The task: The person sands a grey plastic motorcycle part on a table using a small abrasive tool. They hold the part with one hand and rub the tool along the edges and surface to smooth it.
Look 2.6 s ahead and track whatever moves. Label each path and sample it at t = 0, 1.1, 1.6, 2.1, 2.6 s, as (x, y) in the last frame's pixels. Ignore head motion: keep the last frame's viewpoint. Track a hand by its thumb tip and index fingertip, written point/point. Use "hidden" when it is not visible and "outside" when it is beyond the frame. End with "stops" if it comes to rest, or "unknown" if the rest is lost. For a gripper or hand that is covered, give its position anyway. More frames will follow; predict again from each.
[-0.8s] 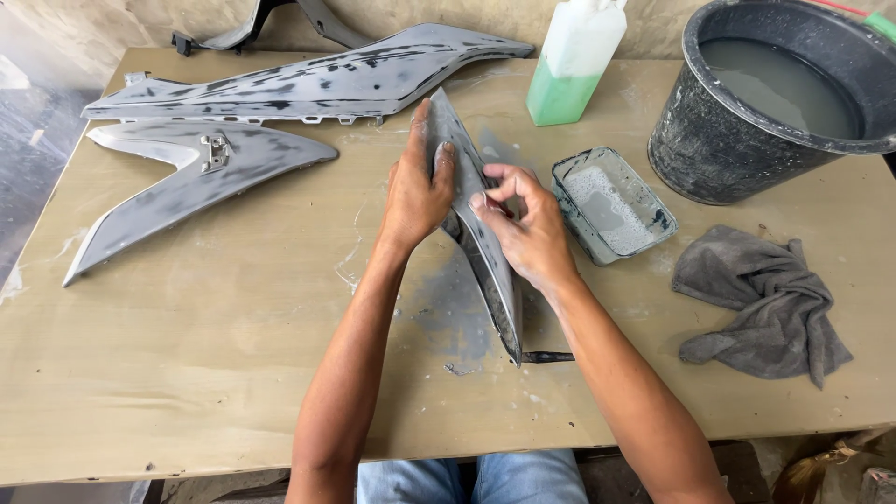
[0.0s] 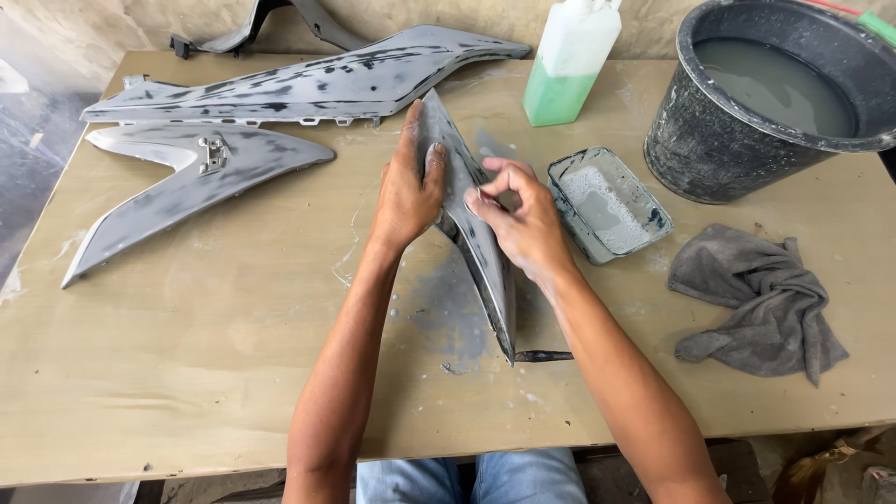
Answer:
small folded piece of sandpaper: (487, 196) (479, 184) (517, 299) (478, 180) (513, 292)
right hand: (467, 192)/(480, 196) (459, 183)/(471, 182) (492, 297)/(509, 300) (458, 174)/(474, 176) (484, 294)/(501, 293)

